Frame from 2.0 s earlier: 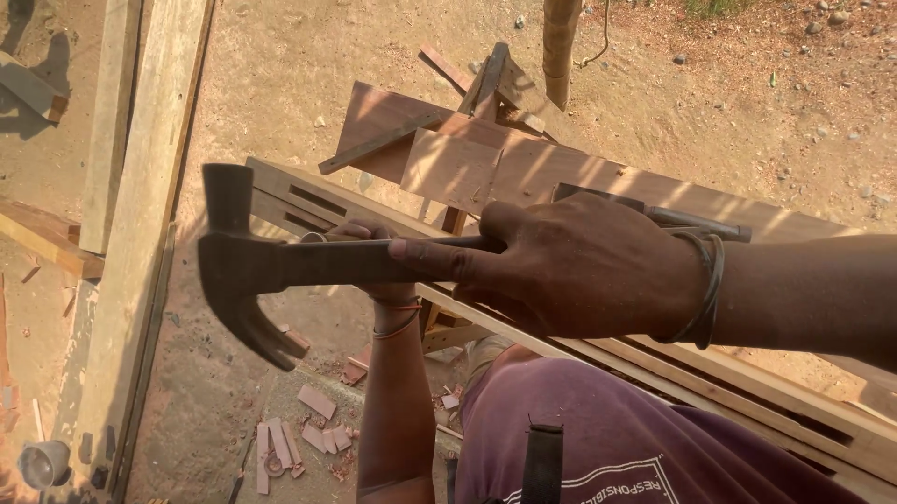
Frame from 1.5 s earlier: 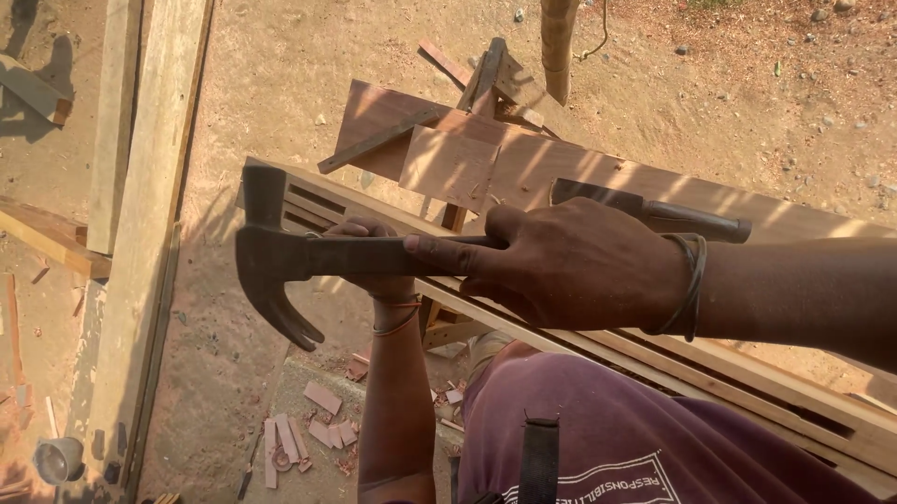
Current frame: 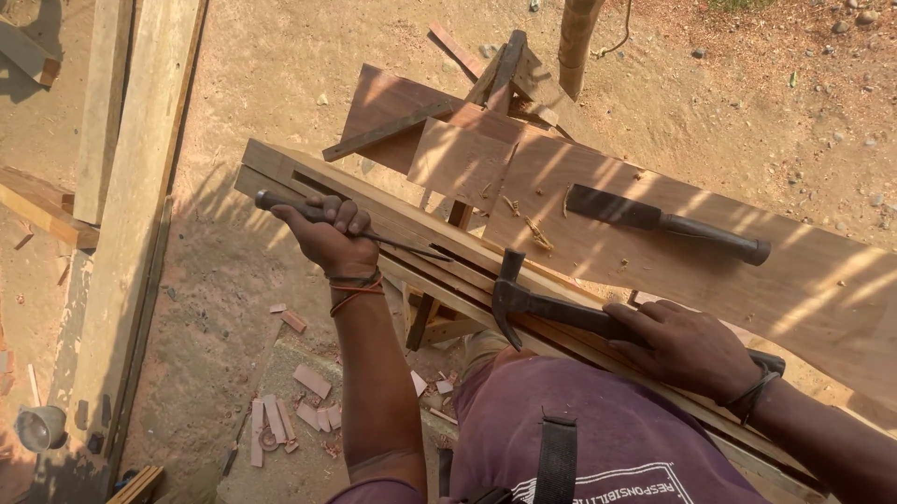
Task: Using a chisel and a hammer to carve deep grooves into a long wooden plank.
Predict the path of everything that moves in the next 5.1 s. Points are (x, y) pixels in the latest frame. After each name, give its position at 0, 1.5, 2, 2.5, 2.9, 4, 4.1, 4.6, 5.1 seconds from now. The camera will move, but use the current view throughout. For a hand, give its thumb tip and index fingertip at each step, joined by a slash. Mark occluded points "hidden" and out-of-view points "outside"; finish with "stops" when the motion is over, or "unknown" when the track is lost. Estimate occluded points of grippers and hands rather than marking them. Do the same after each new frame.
claw hammer: (603, 322) (601, 320) (597, 317) (602, 313) (397, 173) (306, 281) (162, 347) (304, 279) (360, 261)
narrow chisel with metal-capped handle: (336, 221) (314, 204) (317, 231) (320, 220) (329, 230) (318, 223) (317, 227) (321, 218) hidden
left hand: (262, 216)/(311, 204) (274, 199)/(318, 185) (293, 227)/(323, 210) (307, 219)/(334, 201) (356, 207)/(353, 206) (375, 214)/(367, 214) (376, 215)/(368, 217) (380, 211)/(372, 215) (385, 211)/(374, 214)
right hand: (619, 348)/(606, 305) (615, 348)/(601, 301) (616, 346)/(601, 298) (618, 334)/(604, 289) (540, 268)/(492, 167) (451, 316)/(360, 271) (426, 350)/(314, 308) (455, 320)/(381, 271) (479, 313)/(399, 256)

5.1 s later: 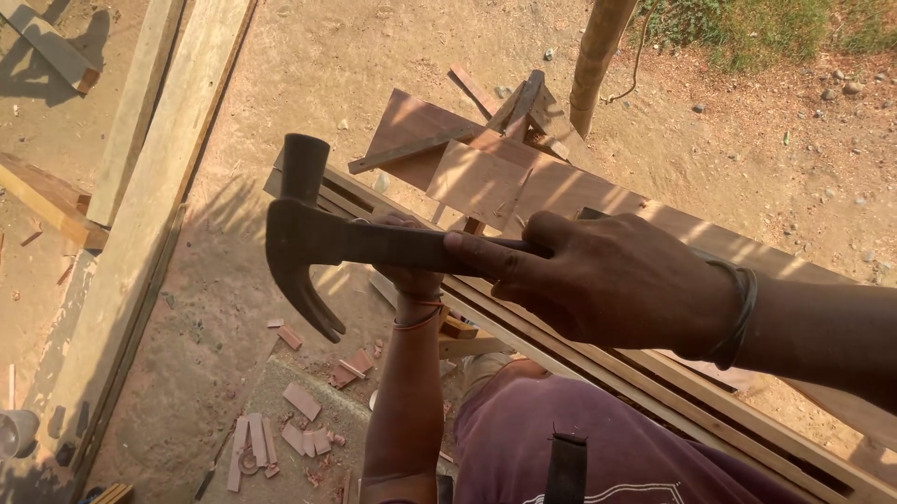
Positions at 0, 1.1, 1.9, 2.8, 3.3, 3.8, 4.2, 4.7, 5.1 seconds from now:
claw hammer: (406, 249) (462, 261) (610, 337) (561, 272) (437, 263) (521, 271) (618, 328) (583, 347) (577, 333)
narrow chisel with metal-capped handle: hidden hidden (346, 207) (400, 244) (403, 234) (361, 234) (324, 246) (363, 367) (424, 443)
left hand: (412, 222)/(402, 224) (432, 254)/(436, 241) (311, 198)/(352, 192) (418, 246)/(417, 222) (434, 237)/(416, 224) (375, 241)/(374, 212) (286, 224)/(316, 227) (380, 359)/(369, 358) (438, 445)/(434, 448)
right hand: (508, 308)/(443, 246) (533, 310)/(482, 237) (637, 371)/(619, 323) (610, 330)/(596, 263) (535, 324)/(489, 262) (566, 321)/(554, 255) (640, 370)/(641, 325) (607, 386)/(613, 351) (565, 400)/(597, 312)

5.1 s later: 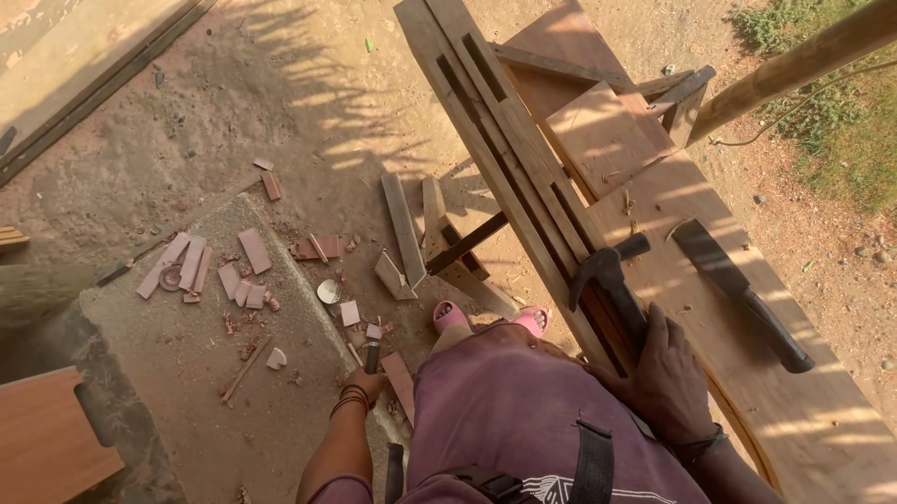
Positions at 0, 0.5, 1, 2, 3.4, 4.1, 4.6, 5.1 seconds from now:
claw hammer: (628, 314) (648, 318) (650, 311) (631, 340) (586, 386) (577, 381) (571, 370) (570, 377)
narrow chisel with metal-capped handle: (371, 367) (387, 341) (384, 368) (333, 128) (308, 142) (305, 156) (417, 276) (435, 295)
long grooved wooden planks: (589, 305) (589, 305) (589, 305) (589, 305) (509, 327) (505, 342) (495, 347) (495, 347)
left hand: (386, 374)/(379, 375) (400, 348)/(396, 353) (399, 374)/(394, 379) (362, 103)/(345, 96) (321, 98)/(322, 122) (320, 110)/(308, 120) (446, 272)/(444, 223) (457, 297)/(459, 262)
right hand: (587, 368)/(655, 303) (591, 372)/(671, 313) (600, 364)/(670, 312) (576, 381)/(657, 320) (568, 401)/(594, 356) (578, 391)/(588, 358) (535, 408)/(582, 347) (519, 403)/(577, 349)

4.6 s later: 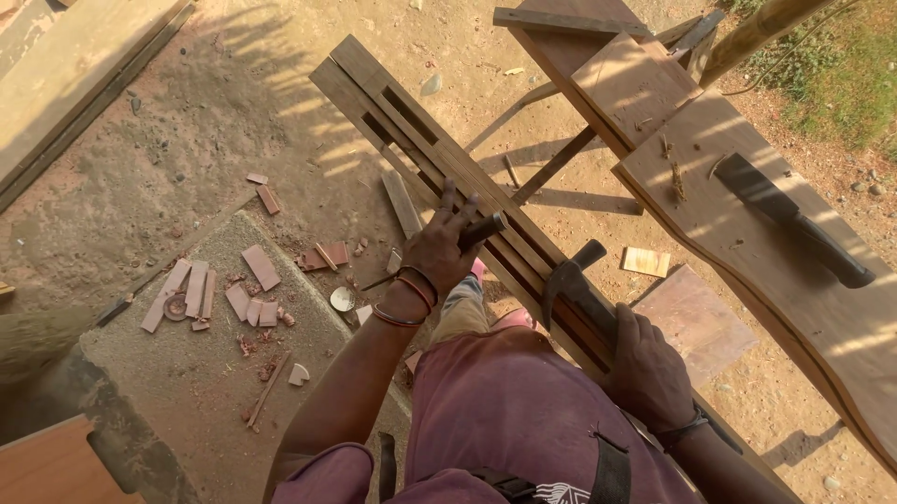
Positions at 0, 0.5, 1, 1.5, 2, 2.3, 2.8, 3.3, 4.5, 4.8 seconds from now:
claw hammer: (611, 328) (613, 334) (614, 361) stops
narrow chisel with metal-capped handle: (448, 246) (470, 263) (461, 284) (456, 289) (464, 287) (462, 286) (458, 285) (461, 273) (446, 254) (393, 212)
left hand: (478, 240)/(473, 190) (492, 264)/(494, 227) (477, 282)/(483, 249) (480, 287)/(480, 250) (475, 286)/(484, 254) (478, 285)/(485, 247) (470, 277)/(480, 250) (472, 276)/(478, 243) (461, 247)/(459, 233) (426, 194)/(425, 197)
right hand: (580, 368)/(622, 304) (566, 363)/(619, 305) (717, 464)/(592, 460) unknown

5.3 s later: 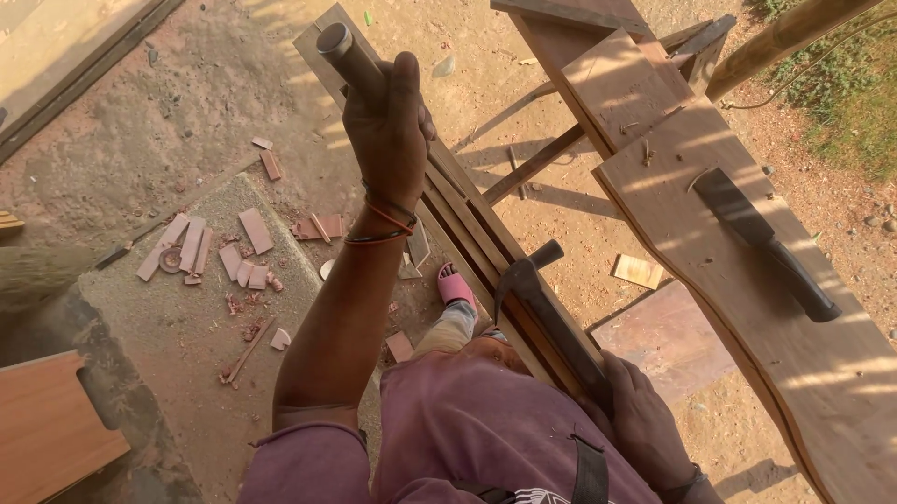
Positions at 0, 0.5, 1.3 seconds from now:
narrow chisel with metal-capped handle: (378, 98) (396, 91) (395, 91)
left hand: (406, 62)/(410, 84) (423, 64)/(424, 98) (423, 64)/(425, 103)

